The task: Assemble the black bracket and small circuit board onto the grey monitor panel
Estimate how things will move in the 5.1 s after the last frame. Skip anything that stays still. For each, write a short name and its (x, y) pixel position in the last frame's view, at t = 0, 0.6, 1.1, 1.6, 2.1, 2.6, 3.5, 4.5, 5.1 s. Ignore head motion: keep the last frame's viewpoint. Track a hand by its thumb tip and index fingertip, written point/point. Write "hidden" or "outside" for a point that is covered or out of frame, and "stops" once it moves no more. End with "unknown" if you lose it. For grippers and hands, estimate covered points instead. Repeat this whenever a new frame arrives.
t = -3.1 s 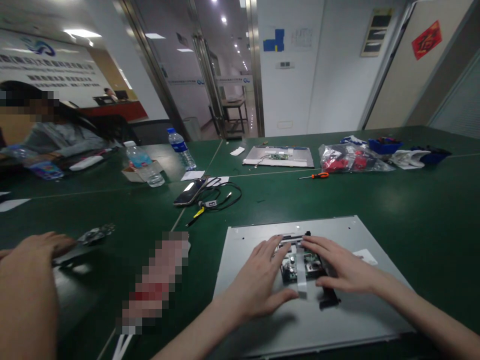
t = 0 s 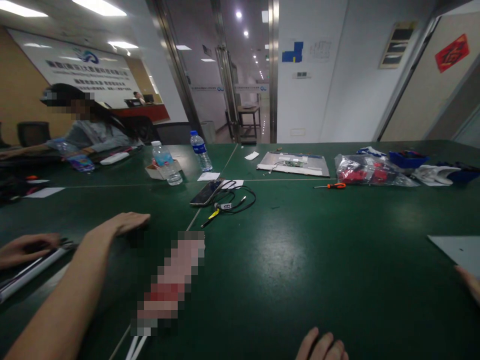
grey monitor panel: hidden (431, 293) (379, 294) (365, 294) (352, 293) stops
black bracket with circuit board: hidden (419, 273) (361, 272) (344, 277) (328, 277) (332, 276) (332, 279) stops

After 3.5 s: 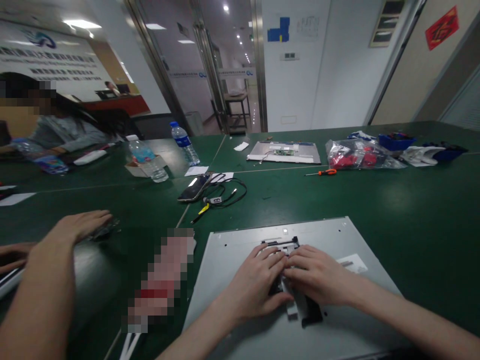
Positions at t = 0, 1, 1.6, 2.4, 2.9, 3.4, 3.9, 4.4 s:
left hand: (293, 301)/(296, 263) (288, 299)/(292, 262) (288, 297)/(292, 263) (291, 301)/(290, 267) (287, 295)/(294, 267) (289, 300)/(294, 266) (287, 292)/(287, 273) (288, 292)/(289, 277)
right hand: (290, 282)/(282, 278) (288, 294)/(280, 286) (289, 291)/(281, 284) (292, 286)/(284, 280) (295, 300)/(286, 296) (296, 305)/(289, 306) (297, 304)/(290, 306) (297, 291)/(289, 292)

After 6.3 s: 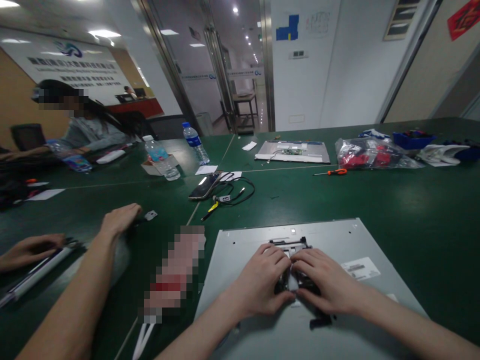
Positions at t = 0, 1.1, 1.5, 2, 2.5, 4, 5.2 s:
right hand: (303, 293)/(292, 276) (300, 293)/(296, 294) (298, 291)/(293, 290) (299, 286)/(293, 282) (299, 287)/(291, 279) (299, 292)/(291, 290) (300, 290)/(294, 283)

